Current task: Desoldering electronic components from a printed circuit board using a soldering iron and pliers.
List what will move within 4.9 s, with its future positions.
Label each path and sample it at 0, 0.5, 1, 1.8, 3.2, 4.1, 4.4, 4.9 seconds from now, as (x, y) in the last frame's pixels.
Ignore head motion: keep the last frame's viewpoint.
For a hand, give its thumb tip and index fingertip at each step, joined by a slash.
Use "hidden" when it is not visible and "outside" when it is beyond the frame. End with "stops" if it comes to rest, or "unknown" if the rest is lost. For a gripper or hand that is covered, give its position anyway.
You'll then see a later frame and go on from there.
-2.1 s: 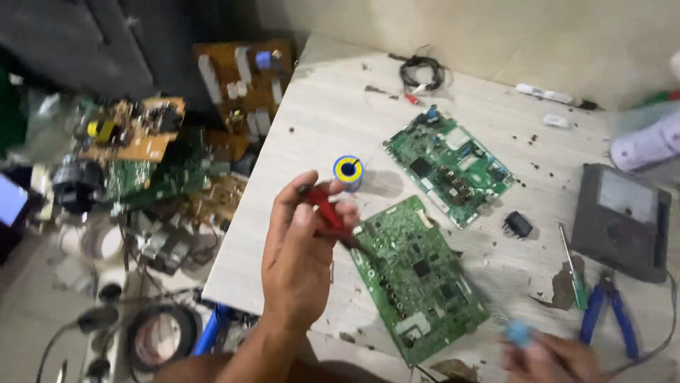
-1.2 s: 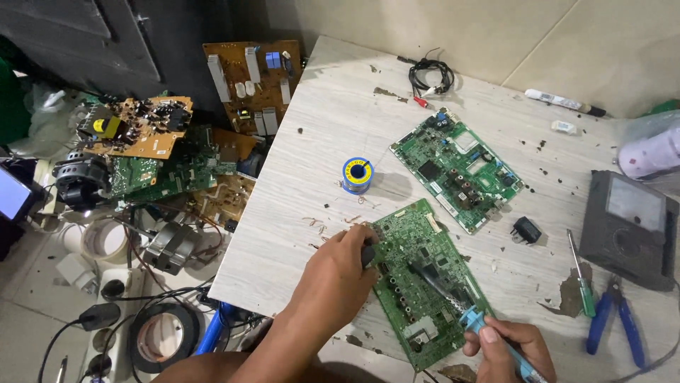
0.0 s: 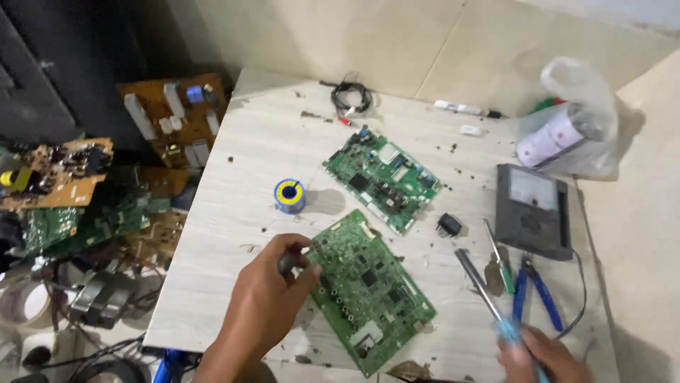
red-handled needle-nose pliers: (287, 265) (257, 266) (269, 261) stops
light blue soldering iron: (508, 330) (464, 315) (423, 328) (421, 332) (422, 330) (421, 326) stops
left hand: (317, 266)/(310, 248) (221, 226)/(253, 208) (238, 228)/(264, 213) (237, 230)/(267, 215) stops
right hand: (512, 344)/(514, 336) (479, 324)/(460, 326) (432, 340)/(432, 322) (430, 346)/(429, 328) (432, 341)/(430, 325) (432, 339)/(430, 323) stops

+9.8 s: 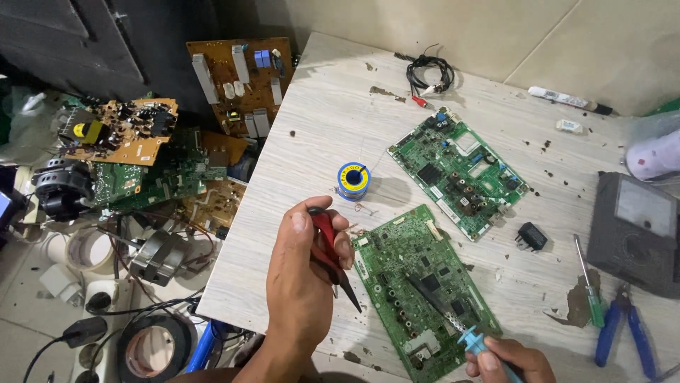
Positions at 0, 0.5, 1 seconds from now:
red-handled needle-nose pliers: (333, 257) (304, 247) (267, 315)
light blue soldering iron: (472, 339) (524, 336) (607, 360)
left hand: (298, 217)/(329, 203) (253, 198)/(291, 183) (246, 249)/(243, 222)
right hand: (485, 357)/(483, 335) (551, 347)/(528, 349) (632, 381)/(618, 375)

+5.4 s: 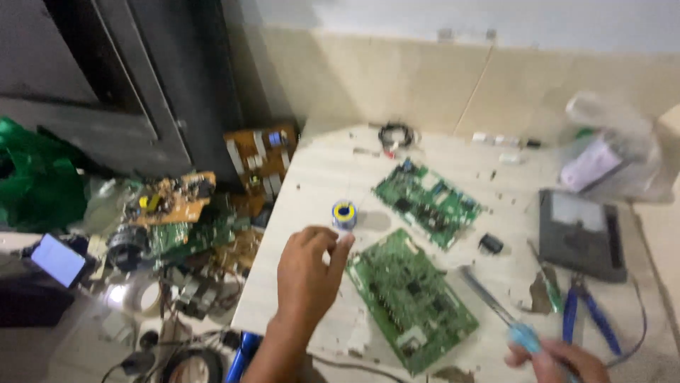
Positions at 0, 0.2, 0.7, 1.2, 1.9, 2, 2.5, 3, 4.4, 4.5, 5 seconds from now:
light blue soldering iron: (521, 335) (534, 336) (517, 334) (489, 336) (475, 339) (474, 339) (472, 345) (473, 346) (471, 345) (476, 350) (470, 341)
left hand: (350, 237)/(339, 252) (358, 262)/(348, 261) (372, 288)/(374, 284) (382, 300)/(380, 304) (383, 304)/(375, 296) stops
right hand: (540, 352)/(538, 346) (555, 344)/(523, 361) (531, 351)/(533, 339) (499, 345)/(506, 341) (486, 345)/(490, 341) (483, 347)/(488, 339) (485, 360)/(483, 345) (489, 359)/(484, 339) (485, 358)/(484, 342) (489, 364)/(489, 344) (484, 355)/(480, 338)

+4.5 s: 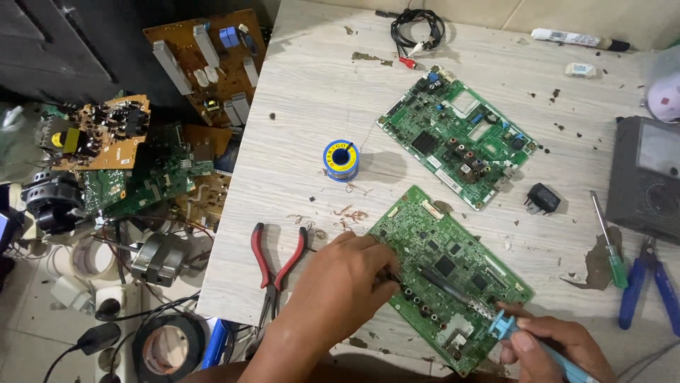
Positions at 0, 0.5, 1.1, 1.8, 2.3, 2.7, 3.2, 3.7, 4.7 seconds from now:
right hand: (520, 345)/(519, 318) (521, 343)/(516, 320) (522, 339)/(517, 319) (522, 333)/(521, 312) (520, 333)/(519, 315) (521, 340)/(515, 325) (519, 327)/(522, 312) stops

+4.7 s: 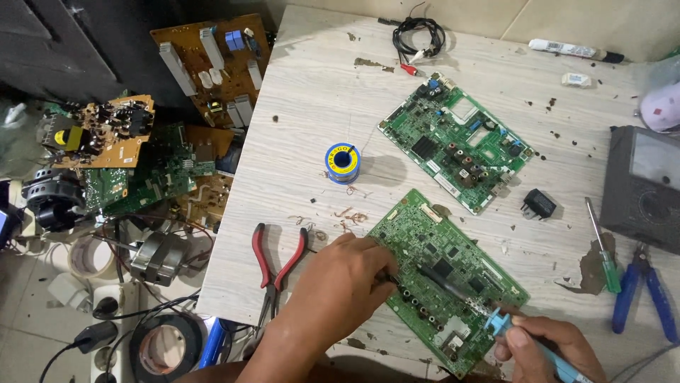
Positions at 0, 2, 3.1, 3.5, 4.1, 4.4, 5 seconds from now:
light blue soldering iron: (498, 322) (632, 338) (622, 321) (623, 326) (630, 337) (619, 330) (597, 309)
large light green circuit board: (445, 282) (458, 297) (454, 311) (458, 317) (452, 309) (446, 313) (442, 312)
left hand: (389, 285)/(388, 277) (396, 299)/(408, 283) (406, 332)/(426, 327) (408, 332)/(433, 314) (430, 345)/(425, 300) (431, 357)/(412, 308) (326, 235)/(331, 219)
right hand: (516, 332)/(511, 312) (669, 357)/(648, 347) (665, 344)/(638, 323) (664, 350)/(640, 334) (671, 361)/(645, 343) (664, 355)/(645, 339) (624, 321)/(618, 315)

